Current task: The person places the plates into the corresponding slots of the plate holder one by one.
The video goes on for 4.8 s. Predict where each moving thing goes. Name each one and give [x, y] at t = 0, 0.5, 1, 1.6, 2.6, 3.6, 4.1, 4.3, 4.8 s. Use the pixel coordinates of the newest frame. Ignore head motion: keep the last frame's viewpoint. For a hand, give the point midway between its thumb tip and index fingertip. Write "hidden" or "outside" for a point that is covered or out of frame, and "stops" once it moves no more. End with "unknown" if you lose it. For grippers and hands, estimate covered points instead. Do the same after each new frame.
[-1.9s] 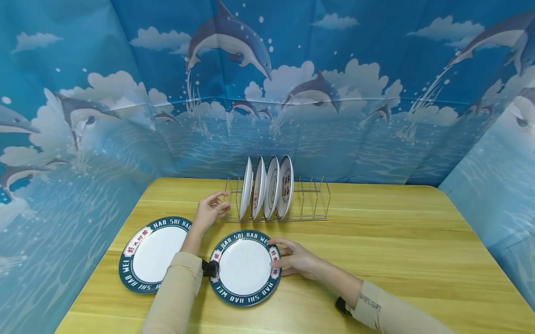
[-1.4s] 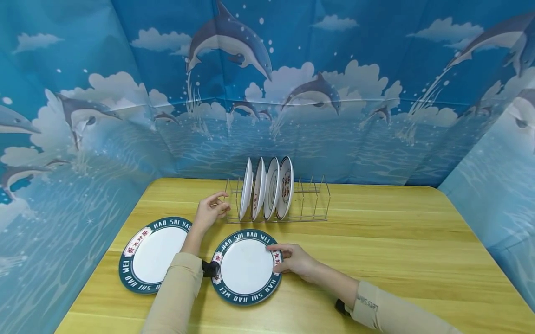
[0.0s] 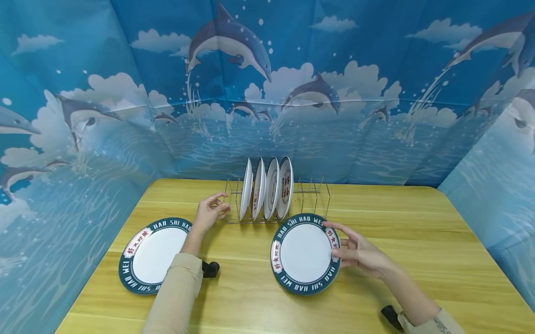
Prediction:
small teal-rimmed plate: [306, 254] [336, 204] [328, 177] [311, 174] [300, 183] [299, 187] stops
left hand: [236, 200] [236, 199] [236, 199] [236, 200] [236, 199] [236, 199] [236, 200] [236, 200] [192, 213]
right hand: [336, 236] [370, 196] [354, 173] [327, 171] [307, 183] [305, 193] [306, 191] [315, 192] [295, 232]

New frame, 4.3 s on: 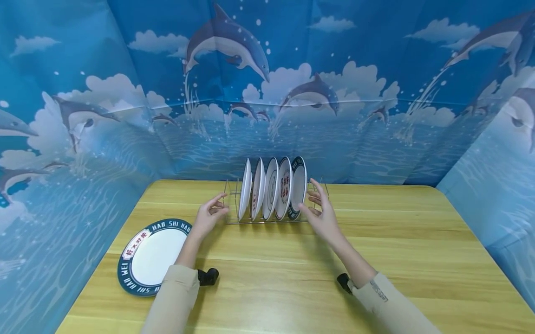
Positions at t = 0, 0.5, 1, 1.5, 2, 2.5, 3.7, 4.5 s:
large teal-rimmed plate: [158, 257] [158, 257] [158, 257] [158, 257] [158, 257] [162, 257] [192, 205] [298, 145]
left hand: [234, 200] [191, 214] [132, 245] [115, 263] [123, 261] [138, 264] [169, 219] [206, 195]
right hand: [313, 192] [294, 233] [252, 235] [223, 237] [206, 239] [202, 243] [228, 200] [338, 154]

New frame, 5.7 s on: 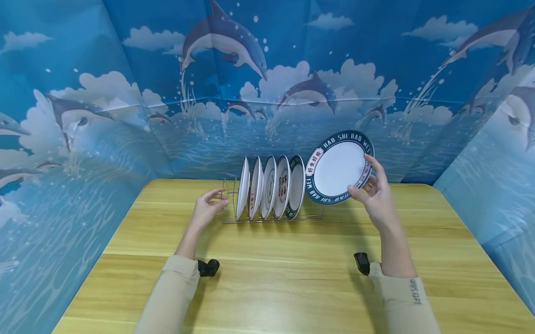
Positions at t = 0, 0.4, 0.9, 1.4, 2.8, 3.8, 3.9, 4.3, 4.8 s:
large teal-rimmed plate: [339, 167] [332, 171] [320, 172] [310, 184] [318, 181] stops
left hand: [235, 195] [234, 196] [234, 196] [234, 197] [234, 198] [242, 215] [238, 209] [230, 196] [236, 199]
right hand: [365, 170] [352, 171] [333, 172] [320, 182] [326, 195] [342, 183] [342, 184] [298, 204] [248, 221]

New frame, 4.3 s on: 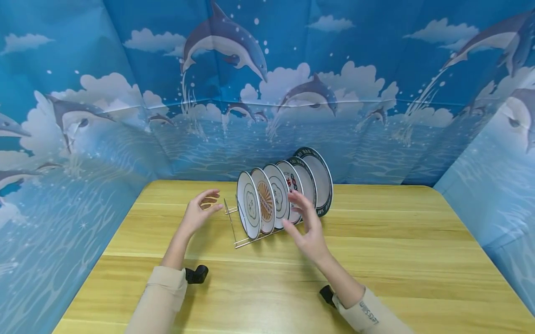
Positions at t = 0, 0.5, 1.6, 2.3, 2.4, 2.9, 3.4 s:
small teal-rimmed plate: [306, 185] [306, 185] [309, 187] [309, 173] [308, 170] [302, 166] [301, 164]
large teal-rimmed plate: [319, 181] [319, 181] [320, 180] [314, 164] [313, 162] [304, 155] [300, 153]
wire plate rack with plates: [279, 210] [279, 210] [284, 208] [291, 211] [292, 210] [297, 210] [300, 209]
left hand: [230, 198] [236, 200] [243, 208] [263, 232] [266, 233] [284, 242] [299, 243]
right hand: [297, 206] [247, 222] [253, 227] [281, 245] [286, 246] [308, 247] [323, 243]

